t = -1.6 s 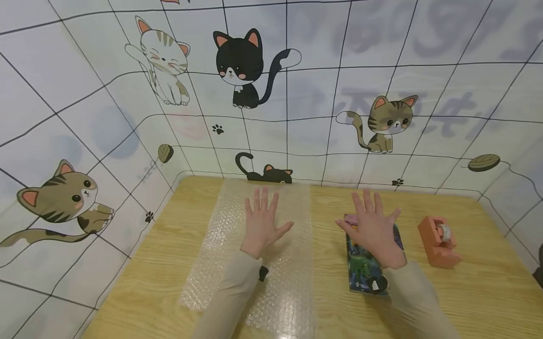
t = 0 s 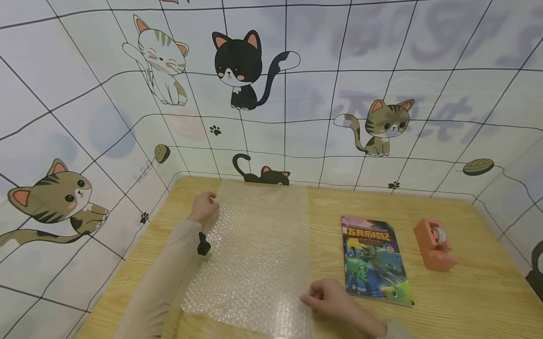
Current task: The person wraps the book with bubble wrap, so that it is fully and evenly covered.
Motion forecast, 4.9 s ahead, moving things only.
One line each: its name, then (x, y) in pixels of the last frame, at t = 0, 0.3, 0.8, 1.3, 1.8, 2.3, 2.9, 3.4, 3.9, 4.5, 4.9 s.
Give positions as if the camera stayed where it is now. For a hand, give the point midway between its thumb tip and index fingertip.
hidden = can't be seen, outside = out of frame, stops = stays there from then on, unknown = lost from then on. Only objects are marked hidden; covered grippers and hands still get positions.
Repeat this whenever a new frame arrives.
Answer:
clear bubble wrap sheet: (255, 254) (256, 253) (263, 252) (271, 251) (273, 253) (273, 256) (273, 251) stops
left hand: (219, 201) (216, 204) (211, 215) (206, 233) (206, 247) (207, 255) (202, 228) (260, 214) (310, 209) (339, 217) (346, 219)
right hand: (309, 302) (314, 295) (331, 272) (342, 249) (344, 238) (345, 235) (364, 235) (385, 244) (398, 251) (402, 255) (402, 255)

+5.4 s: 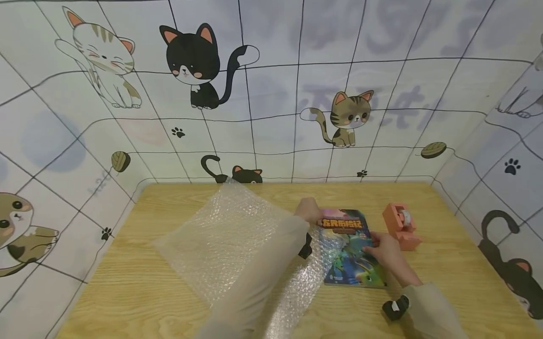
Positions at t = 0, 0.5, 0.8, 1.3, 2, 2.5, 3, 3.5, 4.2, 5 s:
colorful paperback book: (350, 247) (350, 246) (352, 245) (356, 241) (371, 236) (349, 227) (304, 224) (272, 235) (259, 251) (258, 255)
left hand: (322, 216) (321, 212) (329, 211) (339, 203) (350, 194) (327, 187) (282, 188) (250, 202) (237, 222) (236, 229)
right hand: (371, 241) (371, 242) (373, 242) (376, 241) (394, 238) (380, 227) (332, 222) (301, 229) (286, 246) (285, 251)

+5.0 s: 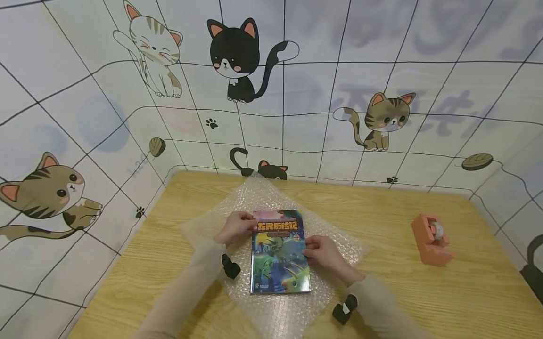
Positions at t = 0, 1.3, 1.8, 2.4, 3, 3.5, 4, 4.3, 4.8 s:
left hand: (259, 223) (263, 235) (267, 247) (267, 248) (267, 248) (267, 248) (268, 248) (267, 244) (271, 253)
right hand: (306, 250) (308, 249) (297, 274) (282, 329) outside (283, 291) (281, 262) (281, 257) (281, 257)

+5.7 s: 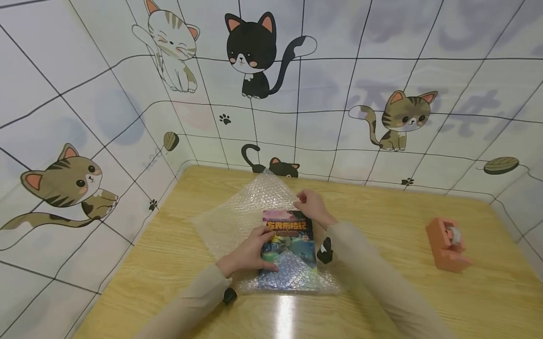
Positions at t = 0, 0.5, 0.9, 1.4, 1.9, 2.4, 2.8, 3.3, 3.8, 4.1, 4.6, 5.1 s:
clear bubble wrap sheet: (279, 239) (280, 240) (279, 240) (280, 248) (280, 249) (280, 250) (280, 249) (282, 250) (281, 250) (281, 250) (270, 250) (267, 249)
left hand: (280, 251) (280, 251) (280, 251) (279, 249) (269, 254) (276, 250) stops
right hand: (300, 201) (295, 192) (291, 195) (291, 213) (294, 226) (294, 227) (295, 228) (339, 232) (365, 246) (362, 242) (322, 230) (286, 237)

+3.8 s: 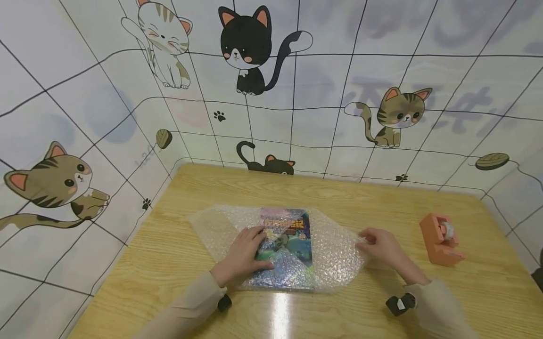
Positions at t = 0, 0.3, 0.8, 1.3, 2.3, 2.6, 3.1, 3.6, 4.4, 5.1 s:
clear bubble wrap sheet: (277, 248) (277, 248) (266, 248) (263, 247) (262, 248) (262, 248) (263, 248) (262, 248) (264, 248) (281, 246)
left hand: (274, 250) (274, 250) (274, 251) (273, 250) (277, 253) (276, 253) (276, 253) (253, 238) (208, 228) (265, 212)
right hand: (361, 243) (358, 239) (318, 227) (282, 235) (282, 250) (288, 245) (292, 247) stops

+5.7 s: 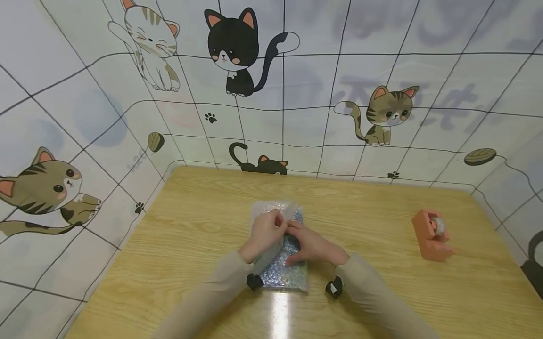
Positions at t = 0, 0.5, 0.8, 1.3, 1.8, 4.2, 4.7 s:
left hand: (286, 224) (286, 234) (287, 244) (290, 251) stops
right hand: (285, 245) (286, 248) (293, 246) (323, 239) (358, 231) unknown

